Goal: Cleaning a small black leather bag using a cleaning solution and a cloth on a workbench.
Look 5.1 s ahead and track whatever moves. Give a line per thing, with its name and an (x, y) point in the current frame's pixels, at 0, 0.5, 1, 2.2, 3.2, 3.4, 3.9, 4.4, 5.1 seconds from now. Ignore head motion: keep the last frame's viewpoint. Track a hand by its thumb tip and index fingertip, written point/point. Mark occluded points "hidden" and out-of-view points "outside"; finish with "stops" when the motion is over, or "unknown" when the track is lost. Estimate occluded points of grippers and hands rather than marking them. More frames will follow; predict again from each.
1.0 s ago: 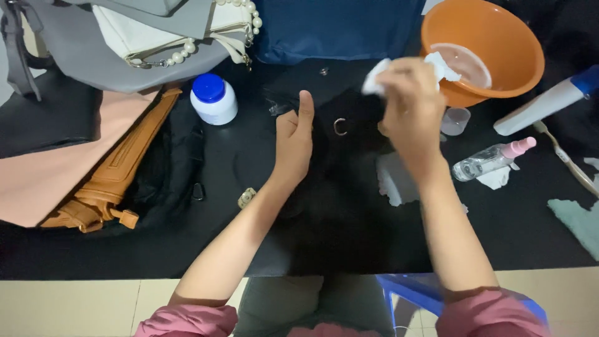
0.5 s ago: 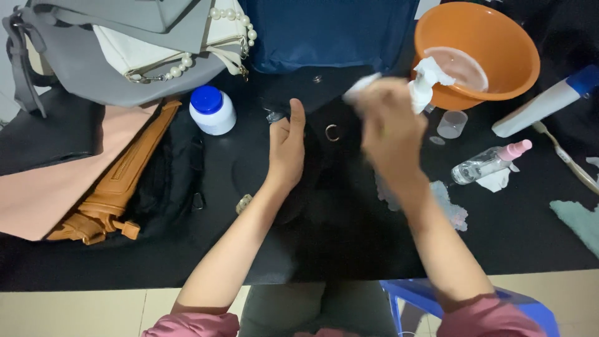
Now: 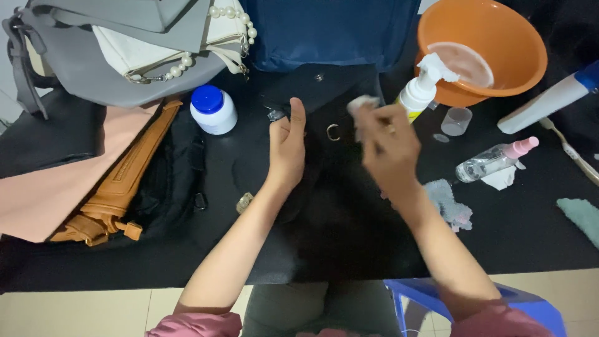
white cleaning cloth: (363, 109) (382, 120) (370, 131) (361, 108) (389, 110) (362, 137) (353, 145) (375, 108) (334, 112)
left hand: (294, 99)/(294, 147) (300, 103)/(295, 151) (304, 105)/(297, 150) (303, 107)/(297, 153) (302, 110)/(296, 154) (299, 109)/(294, 156) stops
right hand: (372, 119)/(355, 111) (382, 110)/(384, 110) (373, 117)/(374, 125) (356, 109)/(352, 117) (391, 101)/(385, 104) (357, 136)/(360, 133) (353, 138)/(359, 143) (380, 100)/(380, 107) (346, 144)/(323, 135)

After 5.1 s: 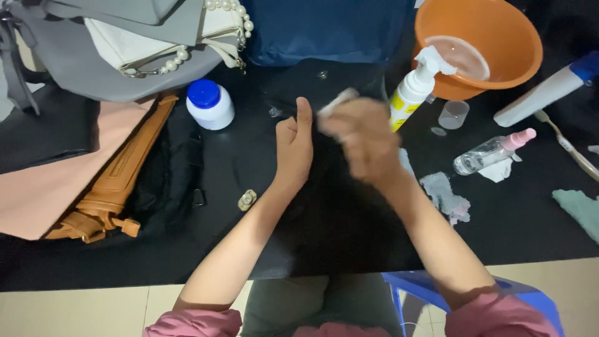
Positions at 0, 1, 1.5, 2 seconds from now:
white cleaning cloth: (337, 104) (358, 97) (372, 95) (385, 90)
right hand: (350, 137)/(326, 128) (348, 168)/(339, 106) (369, 143)/(364, 98) (381, 127)/(383, 86)

